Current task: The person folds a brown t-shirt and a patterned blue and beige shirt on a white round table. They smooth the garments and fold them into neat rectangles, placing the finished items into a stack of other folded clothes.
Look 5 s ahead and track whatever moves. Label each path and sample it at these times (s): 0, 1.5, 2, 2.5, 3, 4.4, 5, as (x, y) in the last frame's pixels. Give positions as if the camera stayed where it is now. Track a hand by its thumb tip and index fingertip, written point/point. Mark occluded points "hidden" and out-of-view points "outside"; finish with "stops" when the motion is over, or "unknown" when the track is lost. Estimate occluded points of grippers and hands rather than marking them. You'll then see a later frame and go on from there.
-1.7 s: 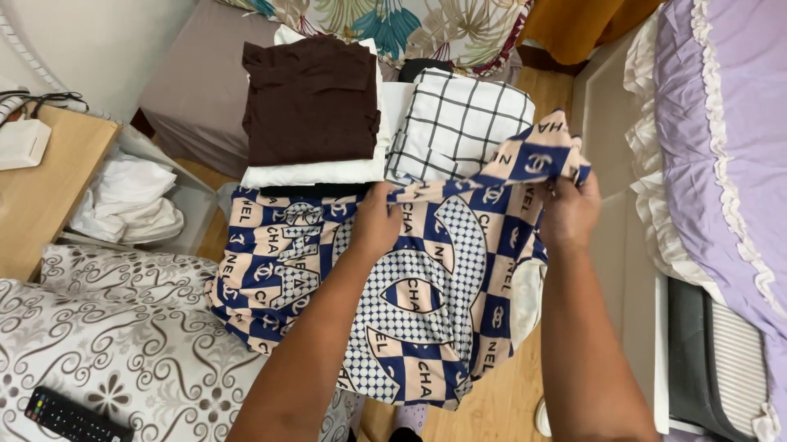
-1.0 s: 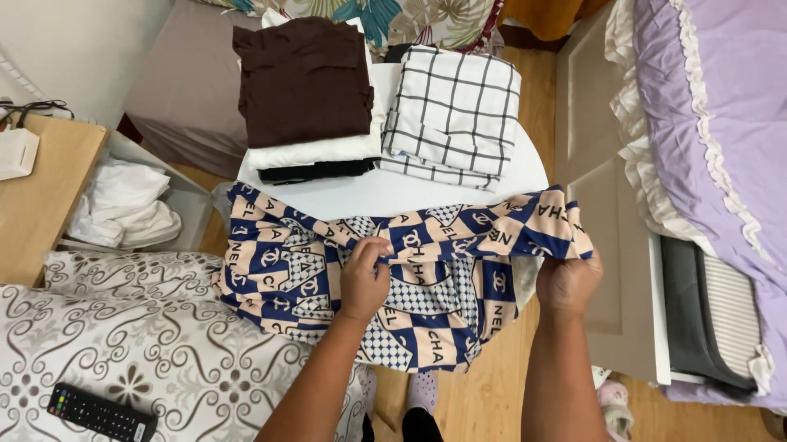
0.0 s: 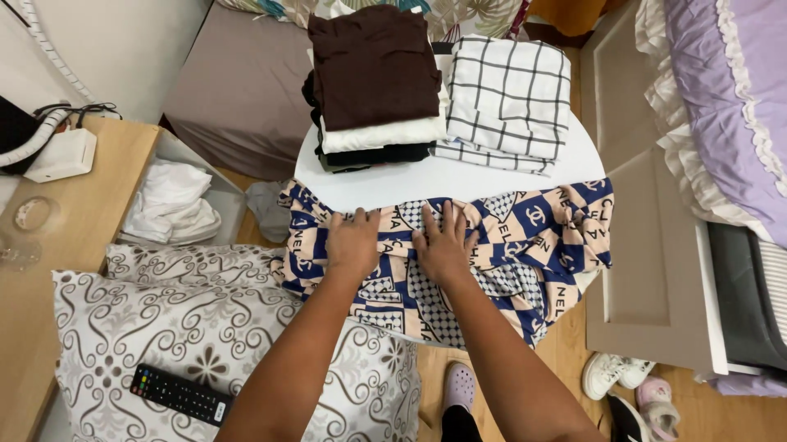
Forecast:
blue and beige patterned shirt: (443, 260) (432, 233) (436, 238) (442, 238) (445, 233) (443, 232) (447, 241)
left hand: (366, 246)/(372, 218) (289, 188)/(282, 165) (283, 211)/(282, 215) (319, 204)/(313, 184) (332, 199)/(316, 181) (357, 196)/(351, 181) (363, 208)/(340, 179)
right hand: (416, 233)/(425, 207) (427, 195)/(444, 163) (427, 194)/(444, 164) (375, 203)/(403, 178) (386, 207)/(414, 171) (361, 208)/(377, 168) (475, 222)/(476, 211)

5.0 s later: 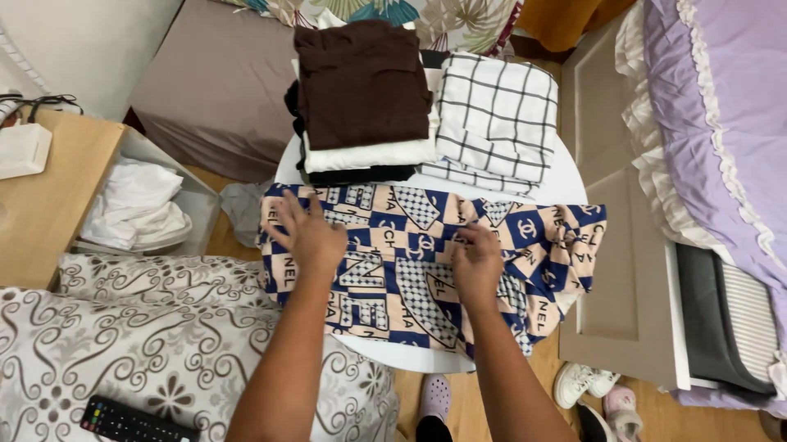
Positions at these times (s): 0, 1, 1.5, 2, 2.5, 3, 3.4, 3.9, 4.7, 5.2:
blue and beige patterned shirt: (428, 264) (457, 271) (474, 273) (454, 270) (454, 266) (438, 271) (445, 272) (430, 273) (424, 268) (426, 267)
left hand: (341, 226)/(318, 195) (515, 260)/(516, 260) (569, 272)/(603, 224) (543, 241)/(539, 222) (540, 255)/(537, 226) (498, 291)/(494, 257) (418, 357)/(430, 307) (388, 326)/(390, 300) (299, 290)/(296, 280) (239, 287)/(239, 270)
right hand: (457, 245)/(458, 234) (623, 244)/(633, 239) (630, 271)/(637, 260) (626, 225)/(624, 223) (547, 241)/(558, 214) (527, 255)/(545, 227) (434, 319)/(431, 313) (394, 313)/(397, 298) (372, 313)/(373, 299) (368, 304)/(374, 309)

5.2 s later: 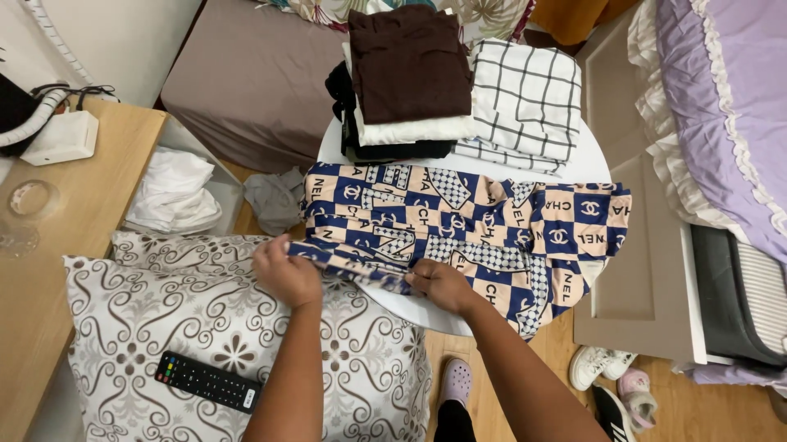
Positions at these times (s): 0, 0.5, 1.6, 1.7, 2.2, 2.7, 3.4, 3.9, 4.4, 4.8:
blue and beige patterned shirt: (462, 239) (455, 245) (463, 235) (463, 235) (457, 227) (454, 229) (453, 229) (469, 216) (464, 225) (468, 233)
left hand: (290, 256)/(290, 241) (272, 230)/(273, 226) (278, 193)/(295, 198) (280, 192)/(286, 191) (307, 214)/(291, 189) (226, 229)/(230, 228) (224, 215)/(229, 206) (372, 209)/(365, 168) (438, 237)/(440, 207) (443, 243)/(440, 208)
right hand: (409, 273)/(413, 279) (390, 293)/(403, 282) (418, 242)/(424, 233) (418, 247)/(423, 242) (425, 240)/(431, 241) (422, 244)/(432, 244) (421, 219)/(427, 229) (426, 207)/(433, 202) (464, 251)/(477, 228) (541, 309)/(546, 294)

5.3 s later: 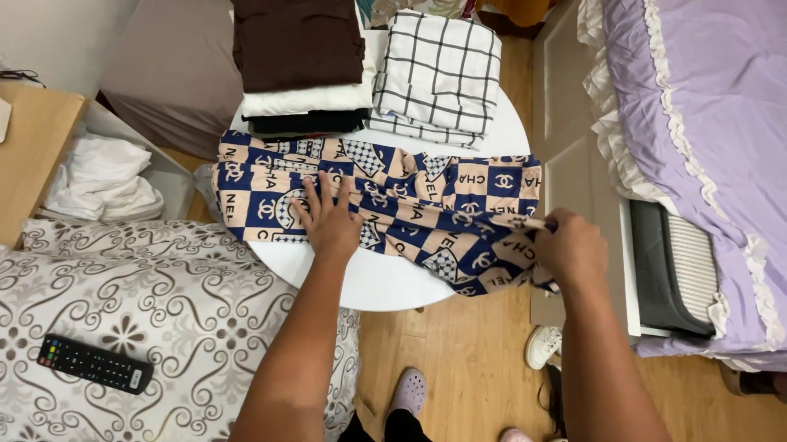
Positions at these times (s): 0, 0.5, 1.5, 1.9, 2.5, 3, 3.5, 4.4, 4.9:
blue and beige patterned shirt: (387, 211) (387, 194) (393, 201) (392, 204) (384, 201) (374, 199) stops
left hand: (357, 217)/(349, 180) (421, 214)/(423, 193) (477, 219)/(465, 181) (460, 218)/(452, 176) (421, 225)/(412, 194) (293, 199)/(279, 172) (236, 174)/(210, 148) (225, 142)/(225, 123) (204, 164)/(203, 165)
right hand: (544, 235)/(546, 228) (534, 164)/(537, 152) (517, 202)/(533, 197) (556, 208)/(563, 217) (448, 232)/(472, 202) (326, 220)/(329, 170) (227, 186)/(241, 153) (225, 179)/(241, 145) (221, 180)/(240, 148)

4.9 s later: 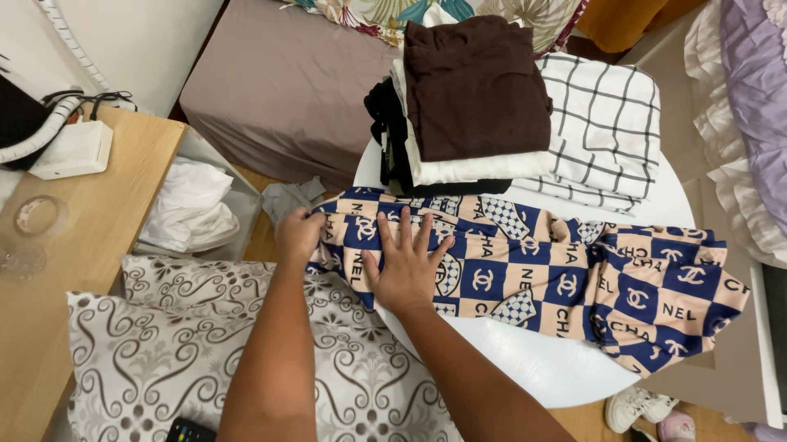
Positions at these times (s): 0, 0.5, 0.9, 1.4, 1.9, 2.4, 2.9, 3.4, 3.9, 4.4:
blue and beige patterned shirt: (523, 273) (533, 280) (560, 299) (563, 294) (565, 294) (562, 292) (568, 293) (571, 292) (571, 290) (570, 286)
left hand: (323, 218)/(317, 215) (356, 221)/(346, 207) (439, 237)/(445, 229) (440, 281)/(430, 272) (487, 297)/(498, 287) (473, 337)/(454, 265) (490, 320)/(463, 280) (500, 317)/(490, 304) (460, 267)/(450, 234) (453, 268)/(420, 231)
right hand: (365, 252)/(384, 213) (413, 262)/(408, 238) (528, 260)/(469, 249) (494, 268)/(488, 259) (501, 267)/(504, 262) (479, 278)/(477, 245) (505, 266)/(548, 246) (507, 276)/(516, 265) (463, 257)/(483, 215) (476, 260)/(509, 226)

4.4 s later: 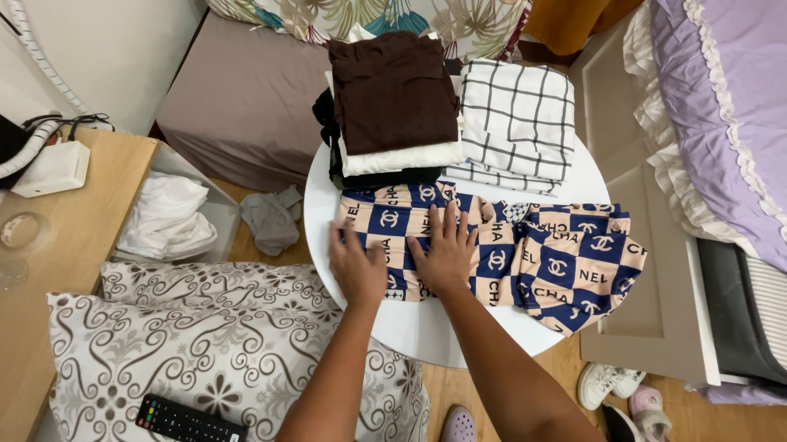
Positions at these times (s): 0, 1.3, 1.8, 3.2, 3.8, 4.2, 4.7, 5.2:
blue and beige patterned shirt: (489, 252) (496, 258) (492, 254) (491, 267) (541, 273) (534, 269) (543, 258) (577, 279)
left hand: (389, 246)/(357, 216) (420, 258)/(404, 222) (418, 251)/(407, 221) (456, 252)/(450, 222) (541, 254)/(534, 223) (593, 307)/(563, 247) (575, 294)/(560, 249) (543, 232)/(568, 228)
right hand: (410, 238)/(438, 205) (465, 231)/(479, 215) (431, 242)/(454, 216) (456, 241)/(434, 234) (584, 246)/(573, 244) (573, 260)/(584, 257) (595, 246)/(575, 242) (619, 270)/(597, 240)

